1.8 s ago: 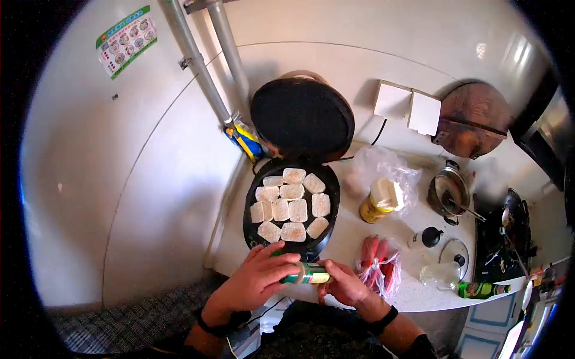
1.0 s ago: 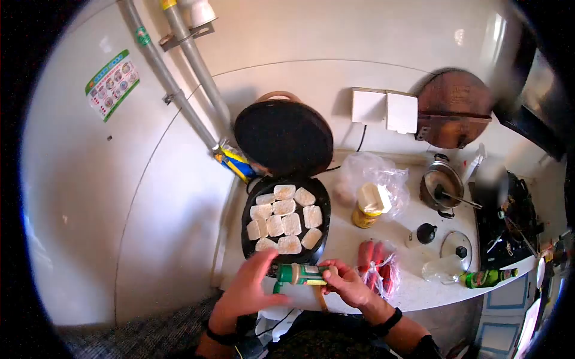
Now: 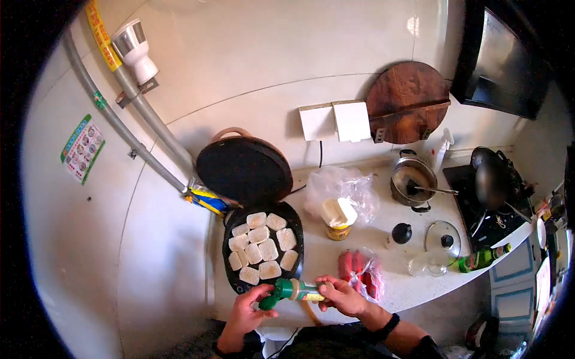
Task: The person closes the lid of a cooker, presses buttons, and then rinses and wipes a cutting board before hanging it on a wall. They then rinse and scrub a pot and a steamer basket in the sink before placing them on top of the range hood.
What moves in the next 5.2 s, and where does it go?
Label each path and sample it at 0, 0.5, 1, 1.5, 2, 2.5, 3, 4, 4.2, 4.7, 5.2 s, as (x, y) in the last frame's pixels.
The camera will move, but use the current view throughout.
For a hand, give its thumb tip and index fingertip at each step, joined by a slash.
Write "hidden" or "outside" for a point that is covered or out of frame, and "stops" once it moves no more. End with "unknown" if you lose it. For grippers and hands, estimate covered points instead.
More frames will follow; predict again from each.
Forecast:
green-capped seasoning bottle: (301, 291) (337, 295) (413, 296) (383, 282) (343, 292) (326, 305) (330, 304) (324, 306) (322, 305) stops
copper-pink electric cooker lid: (243, 171) (243, 171) (248, 170) (252, 232) (262, 244) stops
left hand: (278, 314)/(267, 284) (266, 245)/(257, 216) (237, 139)/(228, 132) (245, 260)/(233, 250) (256, 305)/(250, 294) (287, 317)/(274, 300) (249, 312)/(233, 305) (291, 312)/(283, 291) (284, 312)/(281, 291) (287, 312)/(283, 297) (267, 304)/(260, 304)
right hand: (320, 287)/(313, 284) (361, 288)/(347, 286) (407, 313)/(402, 295) (379, 302)/(372, 286) (339, 314)/(334, 298) (321, 324)/(323, 308) (321, 324)/(328, 309) (315, 324)/(324, 311) (313, 323)/(322, 310) stops

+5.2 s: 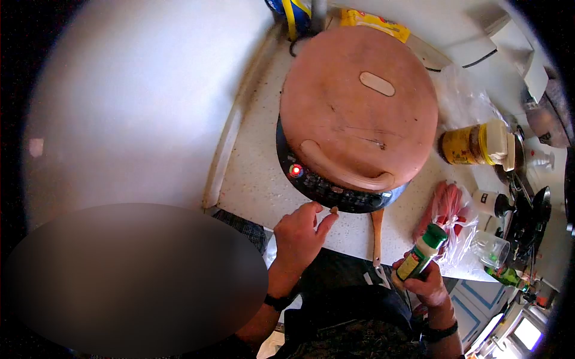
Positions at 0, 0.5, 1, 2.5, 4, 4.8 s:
green-capped seasoning bottle: (420, 256) (416, 252) (413, 249) (343, 281) (338, 283) (338, 283)
left hand: (333, 217)/(318, 211) (335, 218)/(320, 210) (317, 208)/(309, 203) (340, 291)/(330, 255) (437, 294)/(447, 284) (494, 270)/(512, 245)
right hand: (407, 284)/(406, 256) (404, 280)/(404, 254) (402, 277)/(402, 251) (341, 281)/(335, 250) (453, 326)/(455, 320) (459, 334)/(460, 331)

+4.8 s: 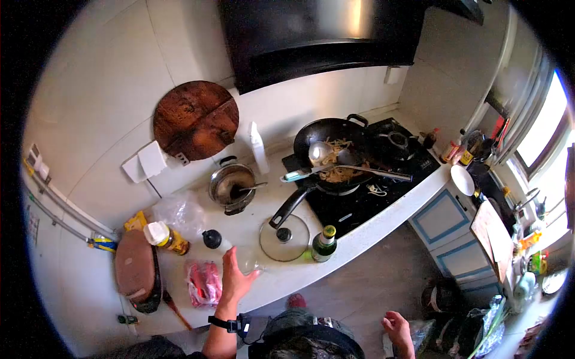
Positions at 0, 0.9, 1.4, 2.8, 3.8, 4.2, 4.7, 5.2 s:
steel cleaver with wooden handle: (497, 241) (497, 241) (497, 241) (503, 238) (503, 219) (502, 232) (509, 211) (510, 209)
left hand: (257, 273)/(232, 247) (260, 268)/(246, 250) unknown
right hand: (383, 322)/(388, 315) (368, 291)/(370, 283) unknown

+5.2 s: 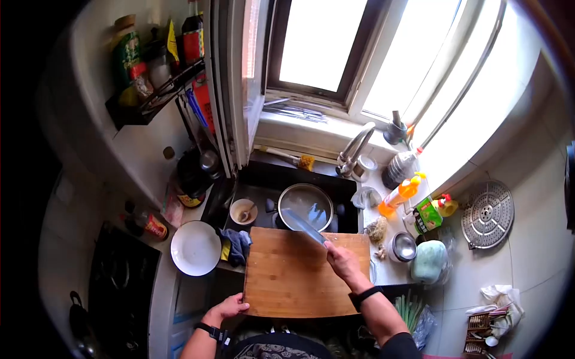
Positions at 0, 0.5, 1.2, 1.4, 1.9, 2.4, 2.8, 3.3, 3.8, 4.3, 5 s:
steel cleaver with wooden handle: (305, 228) (313, 235) (341, 226) (333, 250) (283, 228) (287, 213) (302, 204) (315, 201) (320, 196) (316, 187) (325, 198)
gray scrubbing cloth: (366, 198) (366, 198) (366, 198) (366, 198) (366, 198) (366, 198) (366, 198) (366, 198) (364, 200) (314, 208) (318, 198)
left hand: (250, 305)/(252, 296) (249, 305)/(252, 297) (248, 305)/(249, 296) (246, 302)/(244, 288) (299, 257)/(310, 262) (280, 239)/(287, 240) (292, 230)/(296, 232) (305, 221)/(308, 223) (311, 215)/(312, 216) (314, 215)/(315, 218) (316, 224)/(316, 227)
right hand: (329, 257)/(325, 249) (333, 263)/(330, 255) (357, 254)/(356, 247) (350, 275)/(353, 262) (295, 276)/(296, 262) (370, 249)/(371, 244) (344, 169)/(348, 158) (338, 174)/(340, 161) (367, 198)/(366, 190) (321, 205)/(317, 199) (323, 194)/(320, 191)

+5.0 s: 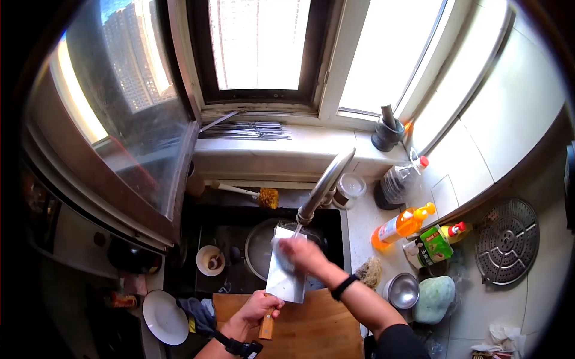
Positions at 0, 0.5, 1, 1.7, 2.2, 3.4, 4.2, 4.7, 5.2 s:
steel cleaver with wooden handle: (286, 270) (283, 255) (281, 258) (292, 260) (291, 264) (246, 273) (317, 298) (508, 246) (491, 254)
gray scrubbing cloth: (285, 254) (325, 244) (308, 239) (277, 263) (277, 265) (355, 243) (362, 246) stops
left hand: (281, 300)/(281, 303) (268, 295)/(278, 277) (265, 297)/(280, 285) (270, 296)/(285, 288) (268, 301)/(283, 292) (247, 318)/(238, 296) outside/(335, 346) (285, 350)/(293, 337) (255, 342)/(257, 328)
right hand: (288, 251)/(285, 246) (330, 238)/(330, 230) (299, 241)/(302, 238) (272, 261)/(275, 258) (273, 262)/(276, 259) (353, 247)/(357, 234) (324, 358)/(335, 336) (504, 295)/(511, 284) (495, 291)/(500, 280)

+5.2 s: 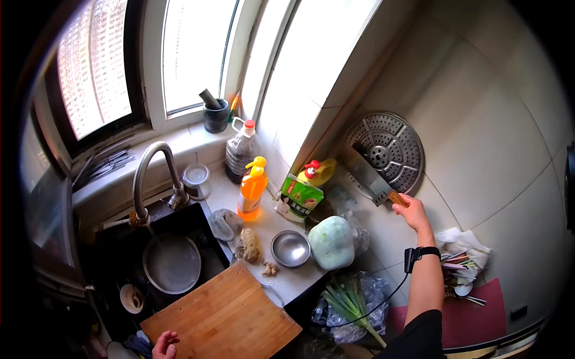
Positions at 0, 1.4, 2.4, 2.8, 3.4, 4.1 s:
rectangular wooden cutting board: (223, 318) (223, 331) (212, 327) (202, 329) (188, 289) (187, 275)
gray scrubbing cloth: (226, 224) (203, 246) (267, 295) (261, 302) (236, 240) (208, 235)
left hand: (172, 345)/(169, 333) outside outside outside (142, 342)/(150, 334) (133, 313)/(147, 310)
right hand: (394, 207)/(395, 195) (208, 252)/(199, 234) (268, 303)/(271, 296) (263, 310)/(264, 302) (235, 247)/(238, 242) (210, 240)/(214, 231)

